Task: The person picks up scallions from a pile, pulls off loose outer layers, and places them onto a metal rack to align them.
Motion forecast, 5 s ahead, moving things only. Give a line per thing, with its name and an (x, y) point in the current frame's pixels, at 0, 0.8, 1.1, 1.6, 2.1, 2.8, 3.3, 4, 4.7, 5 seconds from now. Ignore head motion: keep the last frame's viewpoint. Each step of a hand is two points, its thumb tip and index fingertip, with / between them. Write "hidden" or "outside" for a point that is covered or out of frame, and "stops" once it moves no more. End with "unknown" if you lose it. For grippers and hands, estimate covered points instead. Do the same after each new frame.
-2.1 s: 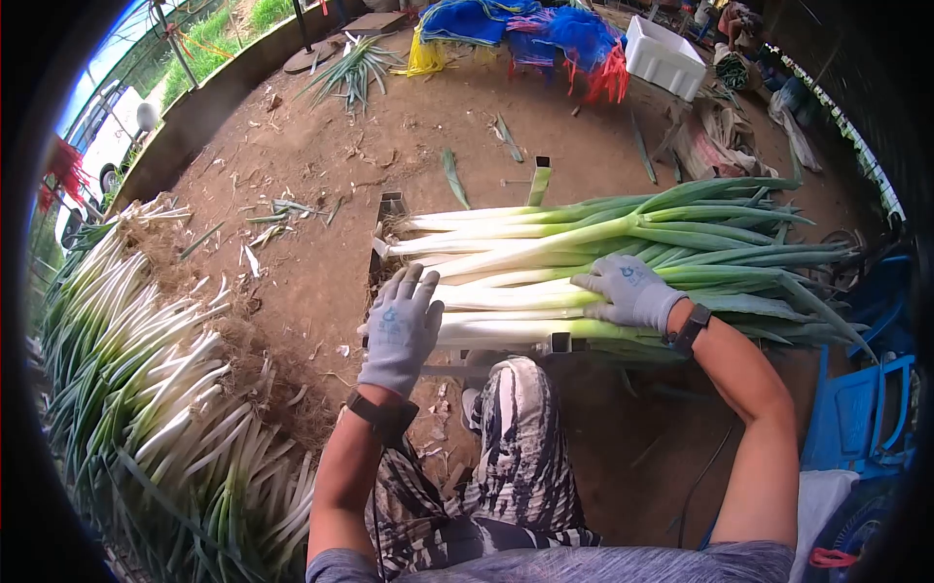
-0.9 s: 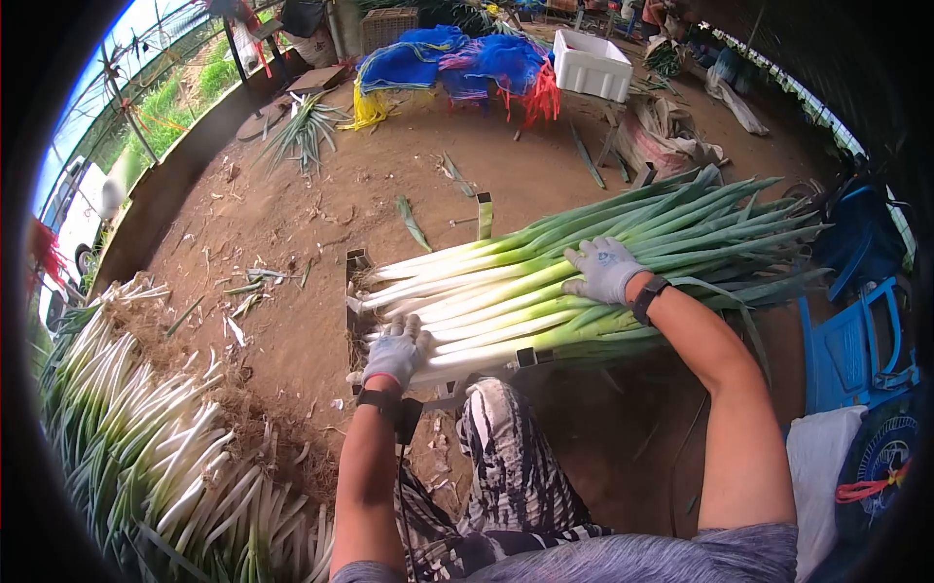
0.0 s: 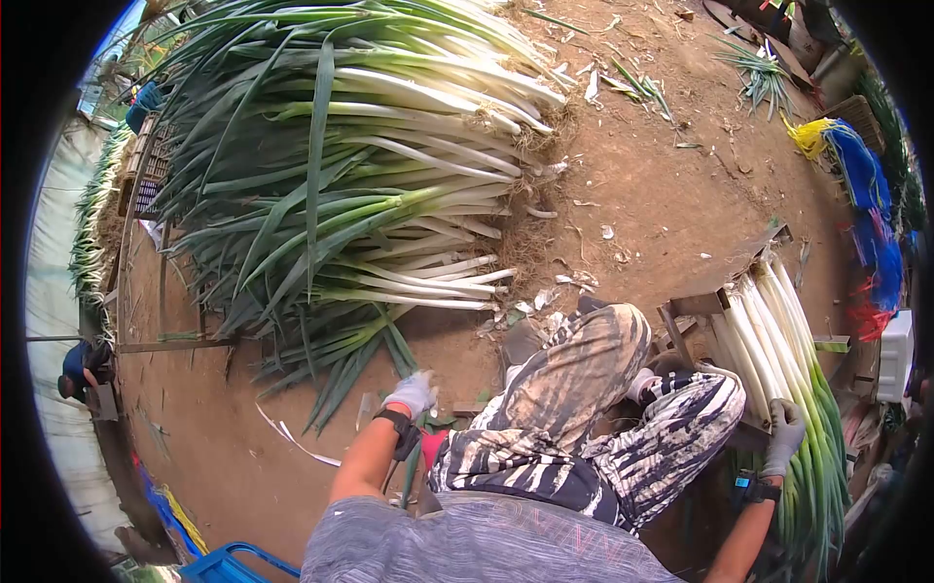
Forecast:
bunch of several scallions: (365, 284) (397, 288) (390, 284) (408, 314) (566, 409) (591, 408) (594, 349) (852, 204) hidden (873, 373)
left hand: (437, 389)/(430, 370) (428, 289)/(430, 274) (432, 295)/(434, 280) (491, 331)/(497, 306) (637, 463)/(637, 429) (686, 425)/(662, 401) (783, 356)/(782, 280) unknown
right hand: (778, 399)/(775, 403) (782, 401)/(783, 405) (783, 401)/(783, 406) (783, 396)/(787, 388) (659, 386)/(640, 352) (771, 365)/(754, 319) (881, 284)/(772, 166) (729, 375)/(831, 219) unknown

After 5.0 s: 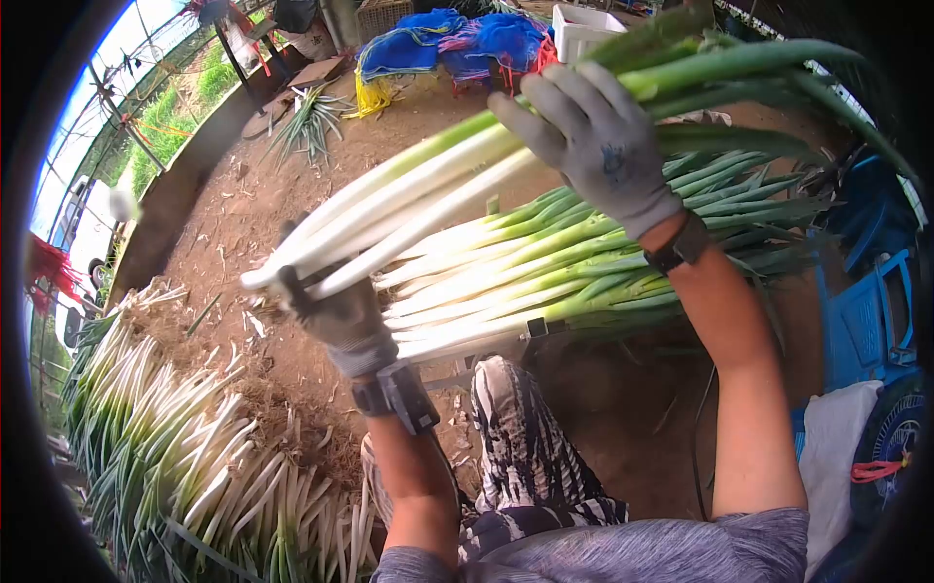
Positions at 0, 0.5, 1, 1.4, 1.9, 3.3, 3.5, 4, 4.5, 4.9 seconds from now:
bunch of several scallions: (511, 143) (527, 265) (526, 253) (518, 256) (518, 256) (518, 256) (518, 256) hidden hidden hidden
long loose green leaf: hidden (690, 216) (690, 216) (692, 209) (750, 206) hidden hidden hidden hidden hidden
left hand: (304, 274)/(284, 236) (385, 304)/(382, 290) (433, 286)/(406, 263) (440, 281)/(409, 260) (442, 286)/(412, 262) (386, 295)/(385, 284) (319, 410)/(322, 392) (440, 580)/(444, 580) (385, 545)/(383, 541) (301, 524)/(282, 516)
right hand: (536, 138)/(518, 101) (528, 271)/(512, 250) (566, 206)/(557, 161) (622, 166)/(645, 159) (751, 62)/(756, 62) (535, 224)/(537, 204) (503, 302)/(489, 273) (496, 331)/(498, 326) (518, 308)/(515, 298) (508, 318)/(507, 307)

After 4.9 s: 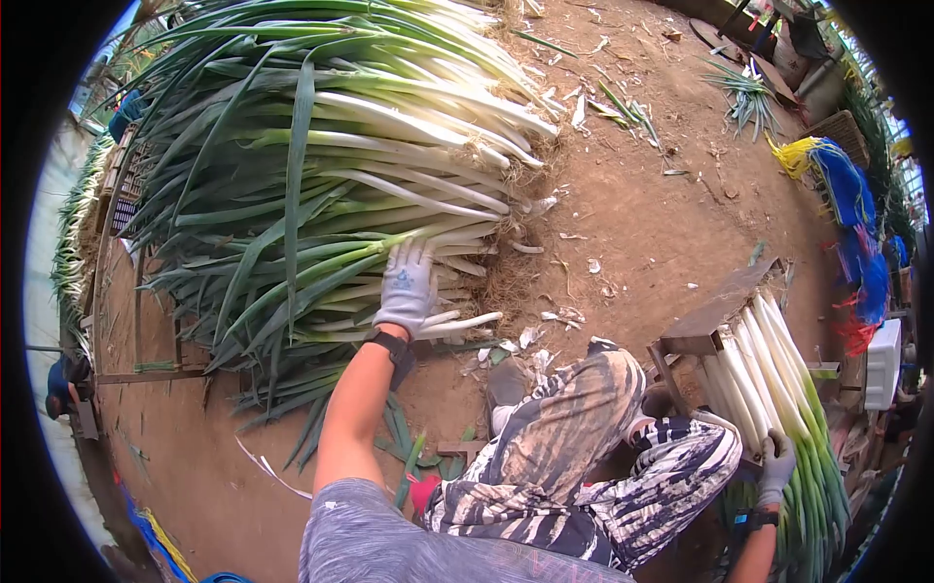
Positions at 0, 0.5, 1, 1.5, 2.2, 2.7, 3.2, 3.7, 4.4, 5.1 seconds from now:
pair of slender scallions: (382, 245) (389, 286) (443, 373) (454, 435) (491, 475) (461, 429) (537, 256) (545, 271) hidden (800, 422)
left hand: (432, 273)/(430, 242) (421, 265)/(422, 260) (454, 388)/(453, 371) (463, 459)/(470, 431) (496, 492)/(499, 459) (502, 451)/(500, 415) (657, 284)/(631, 172) (813, 404)/(723, 142) unknown
right hand: (767, 441)/(770, 433) (766, 441)/(768, 434) (768, 440)/(771, 433) (678, 363)/(726, 310) (756, 278)/(754, 276) (631, 386)/(636, 340) (566, 408)/(556, 302) (499, 488)/(538, 364) unknown

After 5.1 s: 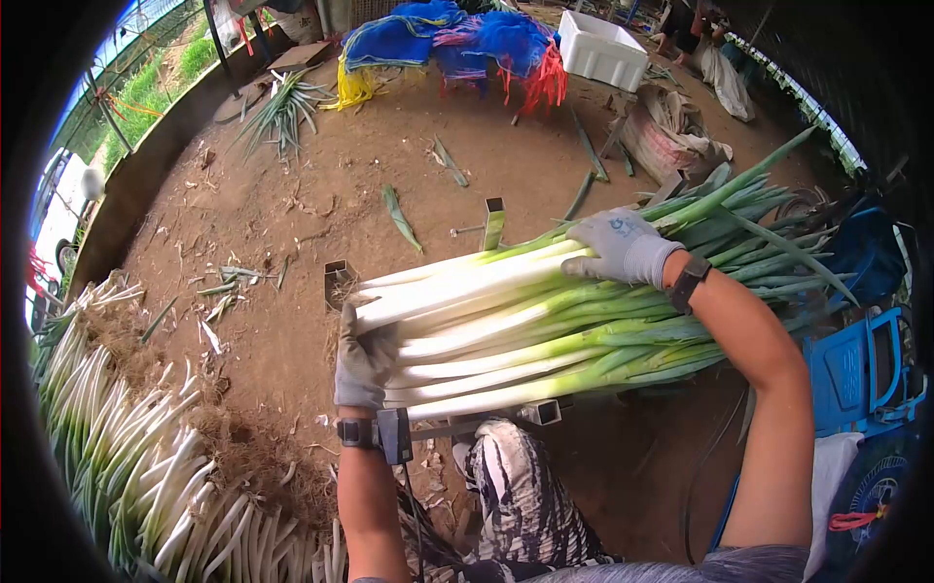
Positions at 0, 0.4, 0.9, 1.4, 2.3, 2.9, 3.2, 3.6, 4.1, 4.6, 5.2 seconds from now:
pair of slender scallions: (562, 257) (543, 280) (541, 266) (541, 266) hidden hidden hidden hidden hidden hidden hidden
left hand: (349, 314)/(377, 305) (387, 306)/(376, 286) (430, 312)/(415, 289) (430, 306)/(413, 284) outside (369, 582)/(353, 579) (334, 577)/(314, 571) (375, 576)/(368, 570) (356, 568)/(341, 564) (363, 571)/(351, 568) (383, 560)/(381, 554)
right hand: (570, 276)/(574, 246) (556, 289)/(549, 259) (601, 224)/(605, 196) (642, 224)/(636, 211) (524, 406)/(514, 386) (523, 357)/(523, 341) (525, 356)/(527, 339) (532, 344)/(534, 327) (537, 338)/(538, 321) (538, 340)/(540, 322) (534, 346)/(533, 329)

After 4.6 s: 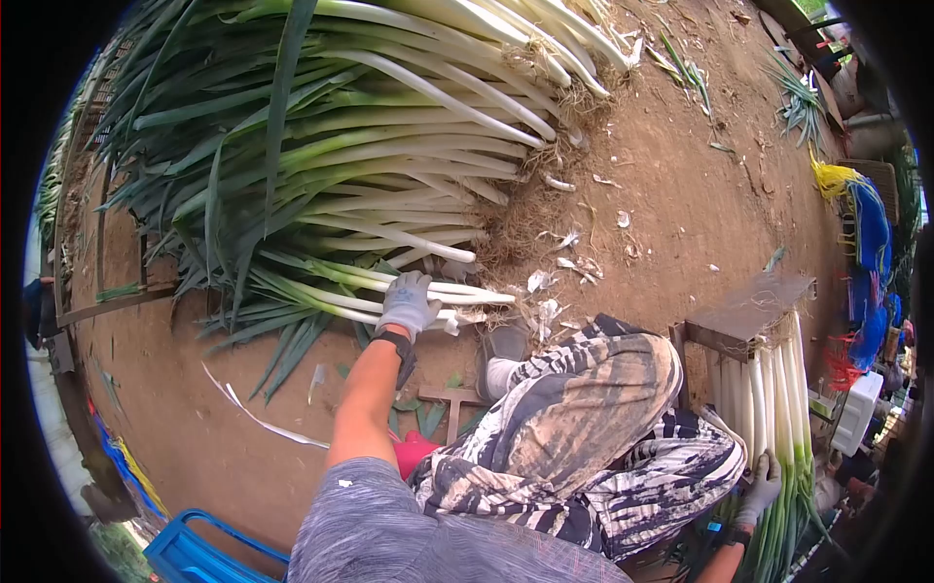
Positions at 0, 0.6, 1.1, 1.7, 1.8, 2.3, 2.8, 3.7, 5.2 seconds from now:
small bunch of thin scallions: (339, 296) (349, 299) (347, 304) (347, 297) (346, 298) (382, 307) stops
left hand: (437, 301)/(430, 279) (459, 321)/(462, 313) (477, 314)/(478, 309) (450, 286)/(454, 293) (471, 283)/(472, 291) (633, 73)/(636, 39) (494, 9)/(503, 4) (525, 9)/(526, 9) unknown

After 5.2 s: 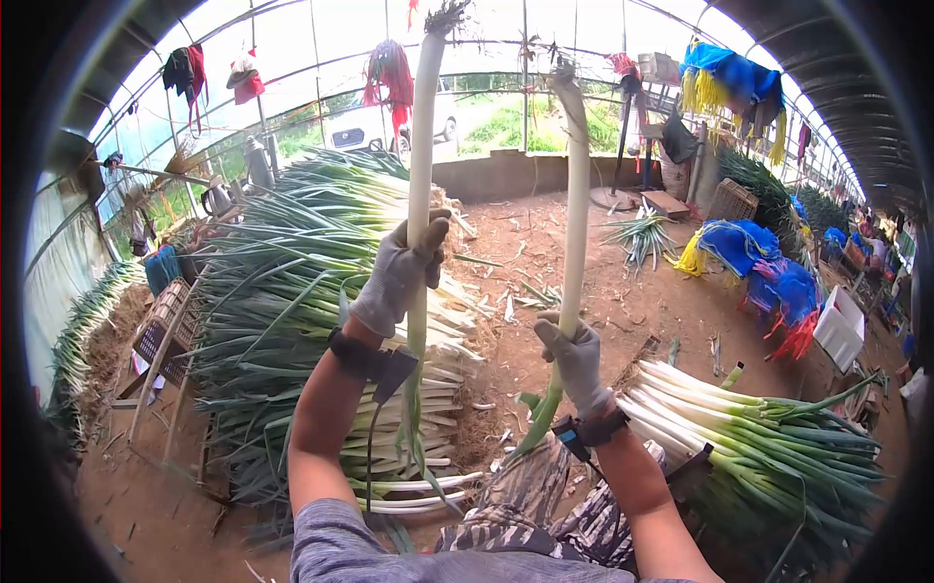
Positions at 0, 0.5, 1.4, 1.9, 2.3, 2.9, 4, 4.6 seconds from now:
pair of thick scallions: (489, 343) (488, 326) (490, 373) (501, 360) (517, 356) (649, 264) (754, 357) (729, 361)
left hand: (443, 221)/(451, 221) (483, 263)/(502, 262) (473, 250)/(492, 246) (524, 290)/(527, 285) (512, 276)/(503, 259) (536, 299)/(511, 225) (670, 354)/(674, 357) (677, 357)/(678, 368)
right hand: (537, 324)/(539, 315) (480, 333)/(482, 315) (510, 323)/(486, 311) (514, 335)/(467, 335) (467, 375)/(478, 341) (721, 274)/(729, 280) (760, 399)/(766, 392) (751, 402)/(758, 397)

